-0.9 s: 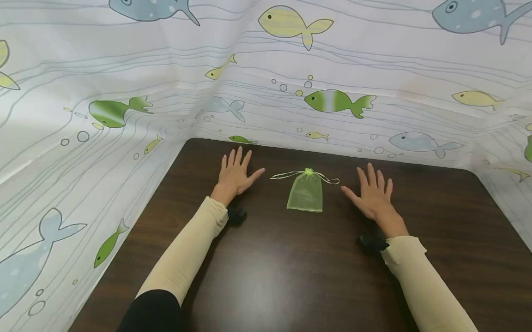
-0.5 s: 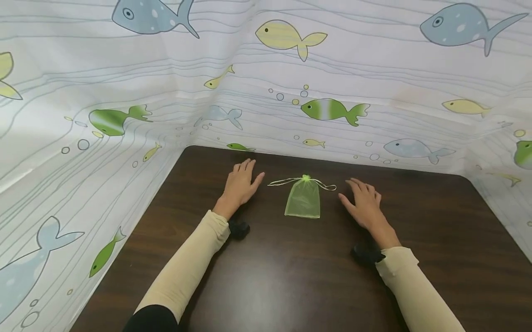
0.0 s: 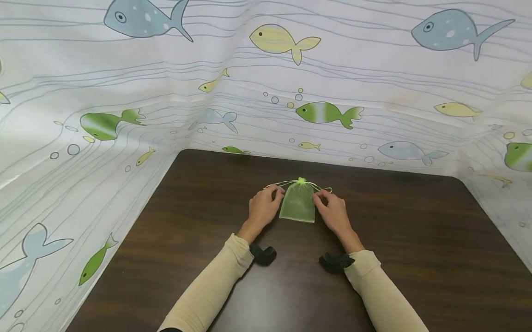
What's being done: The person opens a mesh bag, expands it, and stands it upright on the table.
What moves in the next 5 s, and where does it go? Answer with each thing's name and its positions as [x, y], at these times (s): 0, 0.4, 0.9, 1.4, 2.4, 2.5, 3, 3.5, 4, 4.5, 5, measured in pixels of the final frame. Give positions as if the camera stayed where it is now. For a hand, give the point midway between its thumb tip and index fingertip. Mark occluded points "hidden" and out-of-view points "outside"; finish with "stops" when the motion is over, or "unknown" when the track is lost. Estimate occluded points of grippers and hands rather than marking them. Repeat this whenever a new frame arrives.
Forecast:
green mesh drawstring bag: [298, 201] [297, 211] [301, 216] [295, 220] [302, 221] stops
left hand: [279, 191] [286, 196] [291, 197] stops

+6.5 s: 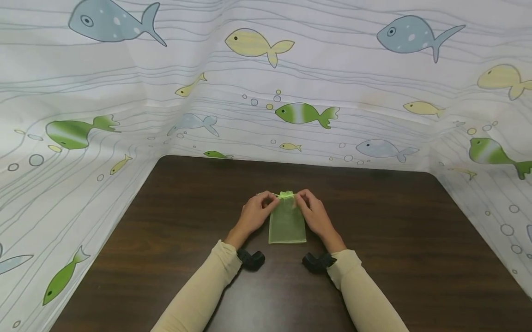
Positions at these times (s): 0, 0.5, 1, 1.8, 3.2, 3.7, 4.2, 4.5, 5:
green mesh drawstring bag: [287, 219] [286, 216] [288, 220] [279, 232] [289, 235] [288, 229] [289, 230] [283, 234] [284, 233]
left hand: [275, 202] [273, 198] [271, 196] [277, 203] [280, 213] [274, 207] stops
right hand: [290, 200] [291, 200] [291, 200] [283, 208] [292, 211] [295, 201] [298, 197] [293, 210] [293, 209]

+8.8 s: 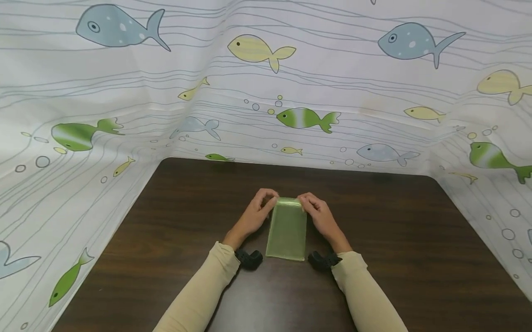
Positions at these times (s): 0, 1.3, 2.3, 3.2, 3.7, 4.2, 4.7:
green mesh drawstring bag: [288, 229] [293, 191] [283, 197] [288, 195] [292, 198] [285, 195] [280, 194]
right hand: [301, 206] [296, 203] [283, 213] [287, 208] [285, 211] [283, 215] [288, 213]

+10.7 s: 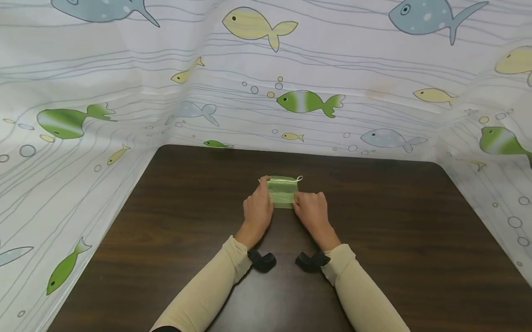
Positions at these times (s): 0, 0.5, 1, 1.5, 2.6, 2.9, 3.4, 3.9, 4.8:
green mesh drawstring bag: [283, 192] [289, 188] [285, 190] [287, 188] stops
left hand: [264, 185] [269, 188] [268, 188] [271, 187] [280, 196] [277, 196] [277, 193] [273, 192] [271, 191]

